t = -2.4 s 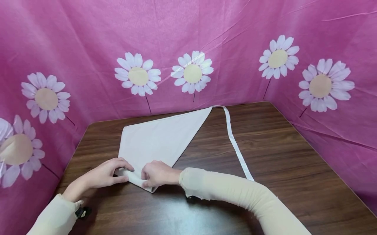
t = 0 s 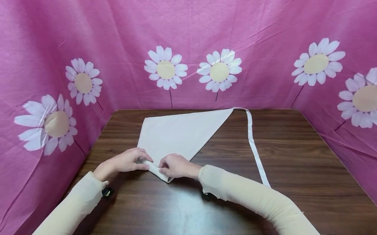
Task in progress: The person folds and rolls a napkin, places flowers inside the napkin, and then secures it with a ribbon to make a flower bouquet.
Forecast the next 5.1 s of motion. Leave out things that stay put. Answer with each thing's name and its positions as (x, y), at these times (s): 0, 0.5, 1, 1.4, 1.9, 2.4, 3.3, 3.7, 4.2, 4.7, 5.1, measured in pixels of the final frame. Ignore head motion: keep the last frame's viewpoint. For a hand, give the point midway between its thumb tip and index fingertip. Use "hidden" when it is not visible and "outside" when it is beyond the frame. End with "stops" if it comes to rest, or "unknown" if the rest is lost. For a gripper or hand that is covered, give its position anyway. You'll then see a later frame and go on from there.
cream cloth napkin: (175, 136) (175, 136) (175, 137) (175, 136) (175, 137) (176, 138) (178, 139) (178, 139) (179, 140) (184, 140) (185, 141)
left hand: (153, 167) (153, 167) (154, 165) (153, 163) (151, 167) (154, 161) (162, 164) (160, 160) (164, 166) (172, 164) (171, 167)
right hand: (163, 173) (162, 171) (163, 171) (161, 174) (166, 174) (170, 174) (175, 176) (177, 174) (179, 167) (178, 166) (184, 166)

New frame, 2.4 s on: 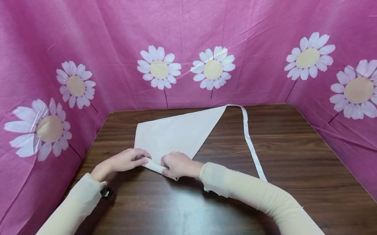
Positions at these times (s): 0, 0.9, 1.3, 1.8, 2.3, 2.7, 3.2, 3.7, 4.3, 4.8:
cream cloth napkin: (171, 137) (173, 139) (174, 139) (175, 139) (179, 140) (180, 140) (182, 143) (186, 145) (190, 145) (191, 148)
left hand: (150, 161) (159, 164) (156, 160) (161, 166) (168, 164) (168, 166) (172, 167) (178, 170) (182, 170) (185, 171)
right hand: (167, 174) (172, 175) (174, 174) (176, 167) (175, 166) (181, 165) (186, 170) (197, 174) (204, 175) (209, 179)

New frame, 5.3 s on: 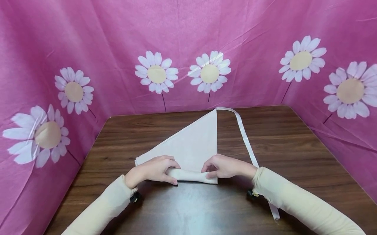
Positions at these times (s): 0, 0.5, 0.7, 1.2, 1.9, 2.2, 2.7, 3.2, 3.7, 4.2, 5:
left hand: (182, 179) (182, 174) (183, 173) (185, 172) (178, 170) (177, 169) (182, 169) (189, 172) (192, 171) (190, 166) (191, 167)
right hand: (208, 179) (213, 166) (212, 169) (213, 175) (218, 168) (214, 172) (217, 170) (218, 171) (218, 170) (219, 162) (220, 168)

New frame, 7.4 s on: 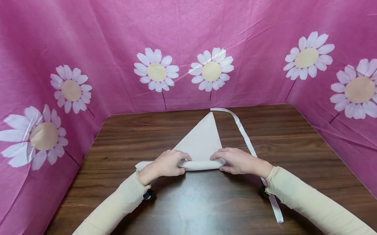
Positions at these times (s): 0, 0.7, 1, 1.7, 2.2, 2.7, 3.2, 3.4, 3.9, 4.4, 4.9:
left hand: (192, 168) (194, 166) (193, 164) (195, 166) (194, 163) (193, 158) (194, 161) (195, 164) (194, 162) (196, 156) (195, 156)
right hand: (220, 166) (219, 167) (220, 167) (218, 157) (223, 157) (221, 153) (217, 157) (216, 157) (215, 164) (214, 156) (215, 156)

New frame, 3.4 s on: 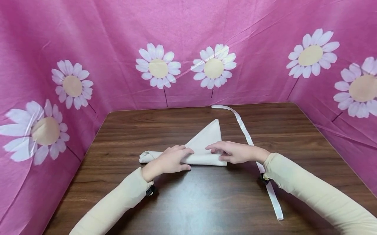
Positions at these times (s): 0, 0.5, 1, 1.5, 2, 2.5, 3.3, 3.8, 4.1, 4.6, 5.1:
cream cloth napkin: (197, 153) (196, 152) (196, 152) (195, 152) (193, 155) (192, 160) (191, 158) (190, 158) (189, 158) (186, 163) (183, 162)
left hand: (196, 162) (195, 160) (197, 154) (197, 153) (195, 154) (202, 164) (200, 161) (203, 161) (202, 161) (200, 163) (200, 166)
right hand: (217, 154) (216, 161) (215, 154) (216, 154) (217, 159) (218, 160) (216, 161) (216, 158) (216, 156) (214, 163) (215, 158)

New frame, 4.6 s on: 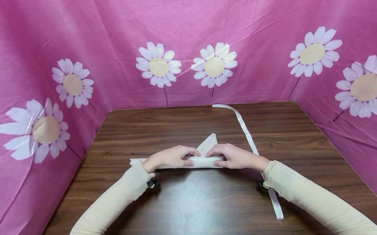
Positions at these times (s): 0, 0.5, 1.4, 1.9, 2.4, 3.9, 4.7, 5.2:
cream cloth napkin: (186, 162) (183, 161) (183, 158) (183, 159) (184, 163) (180, 164) (179, 161) (178, 159)
right hand: (214, 162) (215, 157) (213, 155) (215, 158) (216, 161) (215, 165) (213, 163) (212, 161)

